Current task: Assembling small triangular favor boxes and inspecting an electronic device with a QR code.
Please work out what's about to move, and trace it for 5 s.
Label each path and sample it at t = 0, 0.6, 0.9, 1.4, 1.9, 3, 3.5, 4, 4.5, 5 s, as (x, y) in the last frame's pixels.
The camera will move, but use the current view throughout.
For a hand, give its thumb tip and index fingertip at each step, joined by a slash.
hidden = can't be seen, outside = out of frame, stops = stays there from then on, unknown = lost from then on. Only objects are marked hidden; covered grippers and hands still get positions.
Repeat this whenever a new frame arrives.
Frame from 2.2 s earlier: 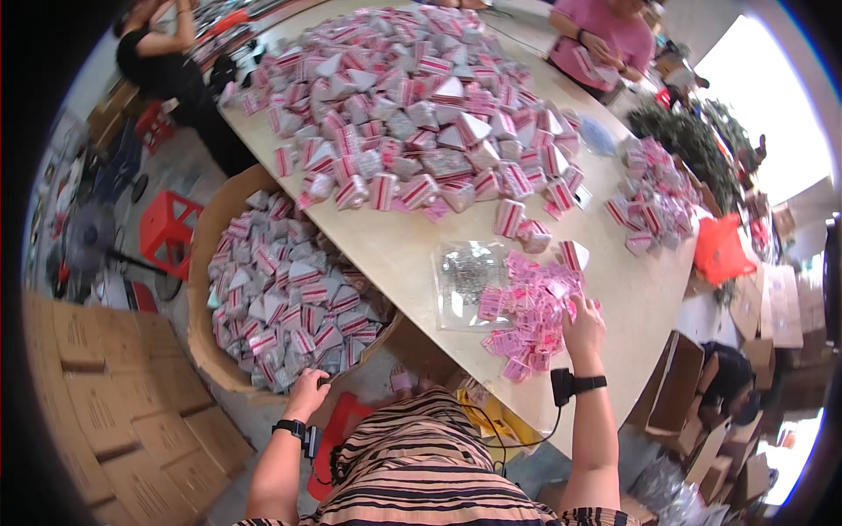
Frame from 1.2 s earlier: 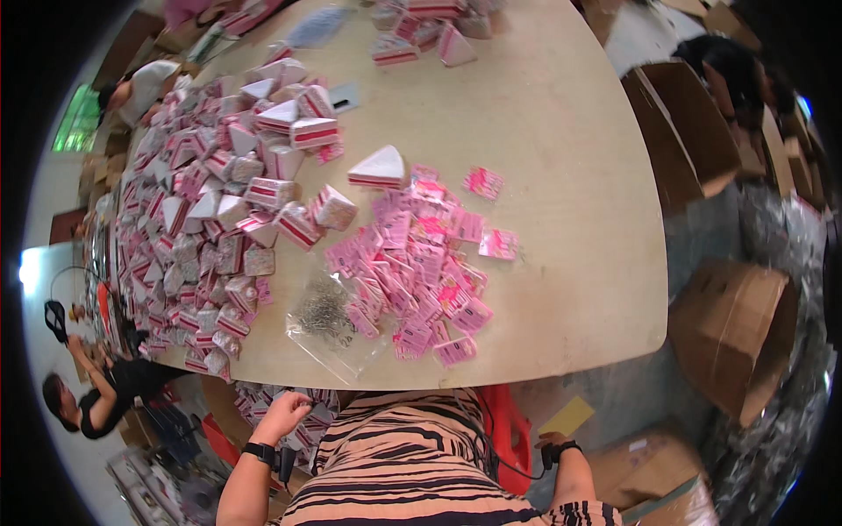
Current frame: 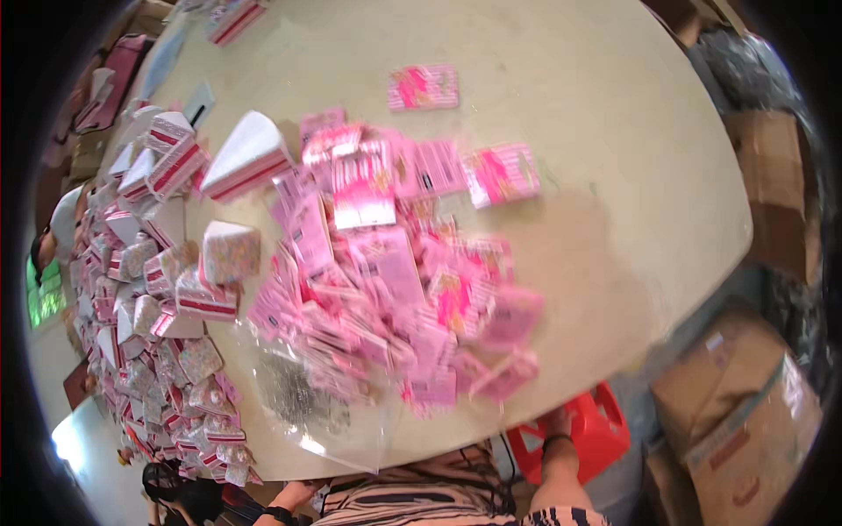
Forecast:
red plastic stool: (572, 434) (558, 446) hidden hidden hidden hidden hidden hidden hidden hidden
left hand: (323, 482)/(326, 477) (336, 483)/(336, 478) (351, 456)/(352, 448) (350, 469)/(344, 457) outside unknown
right hand: (544, 418)/(545, 406) (530, 390)/(534, 381) (547, 377)/(551, 370) (555, 329)/(557, 331) outside unknown

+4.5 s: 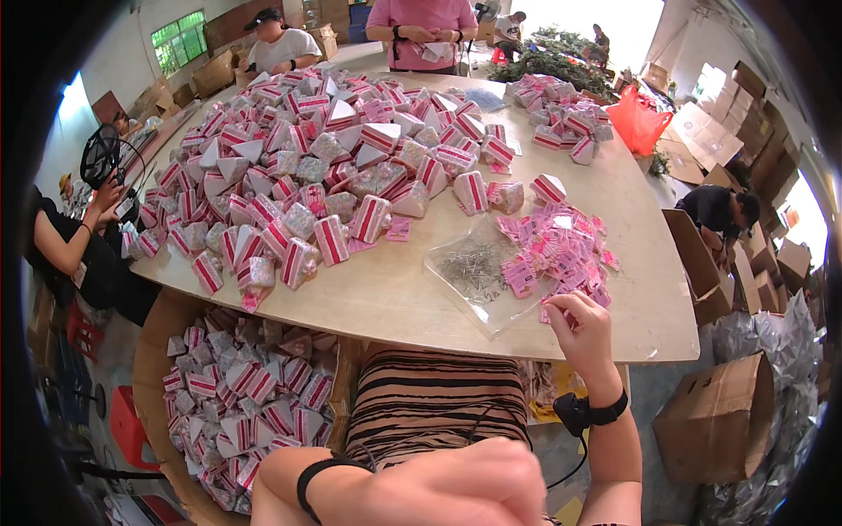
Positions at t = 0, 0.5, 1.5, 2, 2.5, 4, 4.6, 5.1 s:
clear plastic bag of metal pins: (474, 272) (474, 272) (480, 272) (427, 284) (416, 284) (426, 280) (418, 287) (434, 294)
pile of pink paper tags: (559, 250) (562, 254) (564, 257) (555, 251) (543, 252) (531, 244) stops
left hand: outside outside (451, 297)/(451, 294) (376, 299)/(377, 295) (360, 297)/(361, 295) (380, 301)/(381, 300) (377, 317)/(379, 313) (401, 311)/(400, 309)
right hand: (552, 308)/(553, 305) (525, 280)/(532, 248) (586, 264)/(599, 242) (546, 310)/(568, 274) (570, 257)/(594, 223) (498, 303)/(505, 300) (457, 288)/(455, 276) (432, 274)/(430, 272)

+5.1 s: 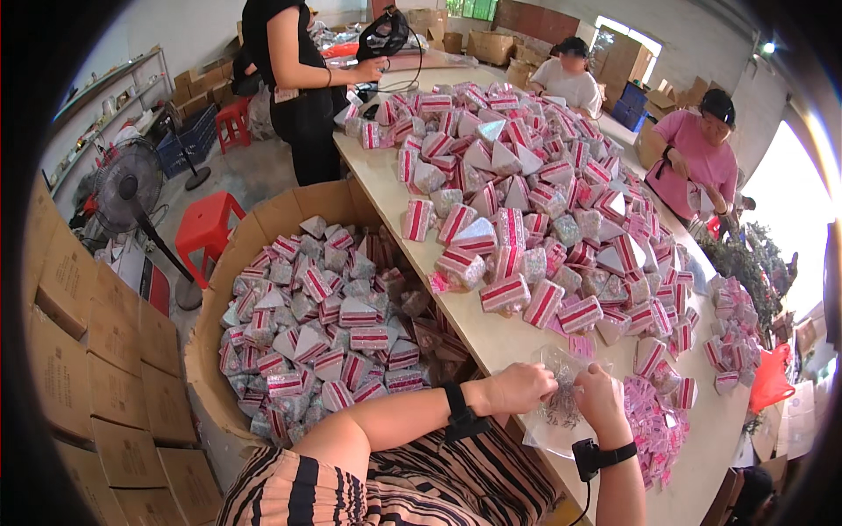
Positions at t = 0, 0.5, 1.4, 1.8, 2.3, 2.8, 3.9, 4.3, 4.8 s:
left hand: (540, 398)/(541, 396) (548, 392)/(549, 392) (538, 381)/(545, 385) (534, 385)/(540, 388) (595, 402)/(602, 383) (599, 395)/(596, 398) (589, 399)/(580, 404) (570, 385)/(564, 381) (564, 385)/(558, 381)
right hand: (581, 391)/(581, 387) (586, 395)/(586, 393) (615, 397)/(618, 398) (620, 401)/(621, 403) (625, 400)/(628, 401) (618, 403)/(622, 402) (597, 409)/(604, 403) (596, 419)/(604, 411) (588, 433)/(595, 425)

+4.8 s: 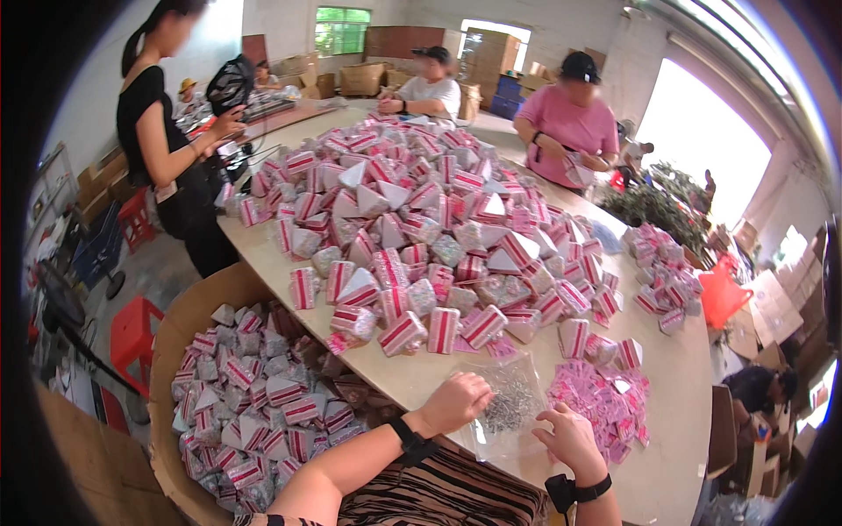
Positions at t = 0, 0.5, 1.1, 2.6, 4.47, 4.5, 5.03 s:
clear plastic bag of metal pins: (508, 406) (492, 404) (486, 406) (483, 400) stops
single pink paper tag: hidden hidden hidden (595, 460) (523, 505) (522, 505) hidden
left hand: (492, 400)/(485, 398) (474, 404)/(463, 406) (468, 406)/(454, 410) (532, 485)/(527, 476) (531, 488)/(548, 477) (531, 488)/(546, 478) (550, 479)/(549, 478)
right hand: (535, 433)/(541, 422) (533, 433)/(539, 418) (533, 430)/(538, 409) (594, 468)/(596, 465) (537, 488)/(533, 488) (537, 490)/(533, 490) (555, 485)/(556, 481)

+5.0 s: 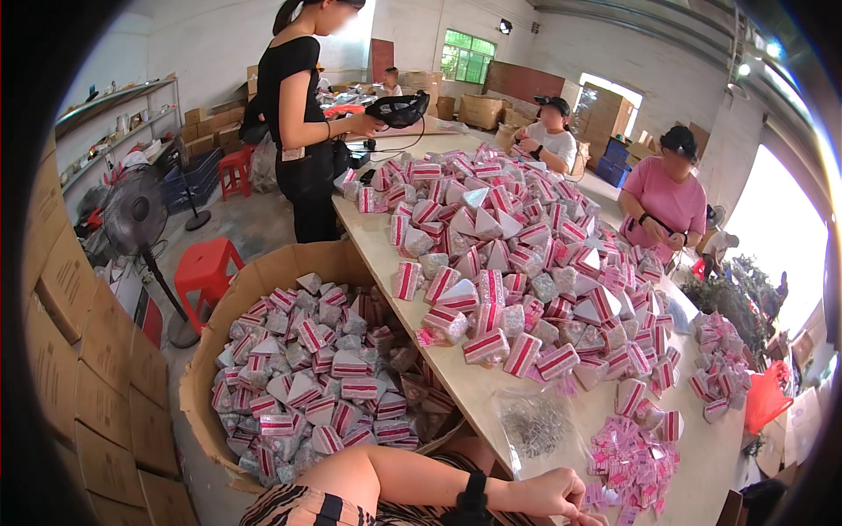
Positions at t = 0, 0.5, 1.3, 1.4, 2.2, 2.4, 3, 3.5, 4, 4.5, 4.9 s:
wrapped triangular cake-slice favor: hidden hidden hidden hidden hidden hidden (348, 362) (455, 369) (490, 402) (493, 404) (495, 407)
single pink paper tag: hidden hidden hidden hidden hidden hidden (544, 511) (514, 475) (495, 445) stops
left hand: (572, 514)/(571, 513) (582, 517)/(572, 518) (576, 520)/(567, 523) (575, 519)/(566, 521) (555, 513)/(552, 513) (553, 510)/(544, 509) (358, 401)/(358, 374) (453, 356)/(458, 353) (491, 402)/(493, 386) (495, 408)/(499, 388) (497, 409)/(499, 389)
right hand: (573, 522)/(576, 518) (585, 525)/(586, 519) outside/(578, 522) outside/(578, 522) (561, 524)/(562, 516) (556, 521)/(559, 514) (554, 519)/(560, 510) (523, 461)/(524, 458) (505, 437)/(508, 433) stops

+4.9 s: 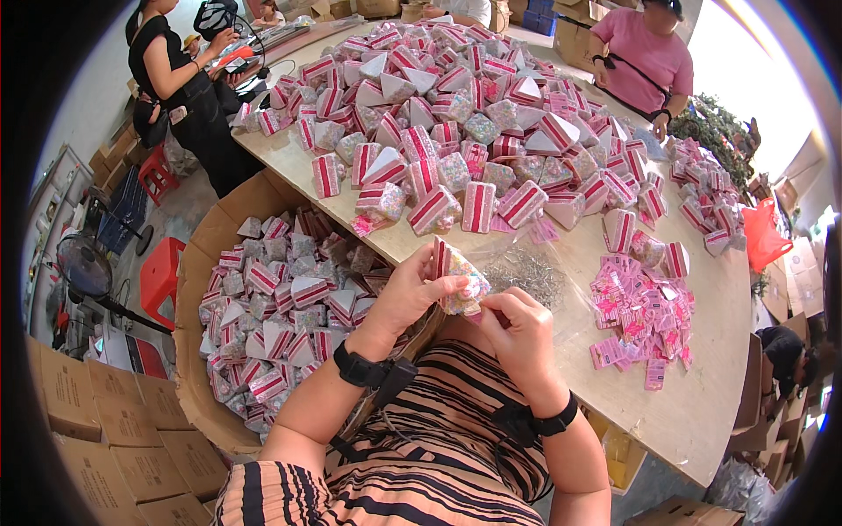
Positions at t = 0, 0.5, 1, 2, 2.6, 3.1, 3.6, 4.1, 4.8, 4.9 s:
wrapped triangular cake-slice favor: (459, 277) (457, 273) (439, 256) stops
single pink paper tag: (475, 318) (471, 316) (468, 326) (480, 327) (478, 327) (474, 328) (473, 329) (456, 326) stops
left hand: (463, 280)/(459, 255) (460, 286)/(458, 249) (434, 248)/(433, 237) (437, 267)/(438, 246) (436, 245)/(439, 235) (438, 246)/(437, 242) (412, 238)/(395, 247) (457, 313)/(444, 338) stops
right hand: (484, 312)/(486, 305) (479, 314)/(481, 307) (477, 320)/(478, 317) (486, 326)/(487, 326) (484, 329)/(486, 328) (481, 330)/(481, 327) (481, 325)/(482, 322) (464, 326)/(462, 324) (465, 340)/(466, 329) (465, 336)/(466, 328)

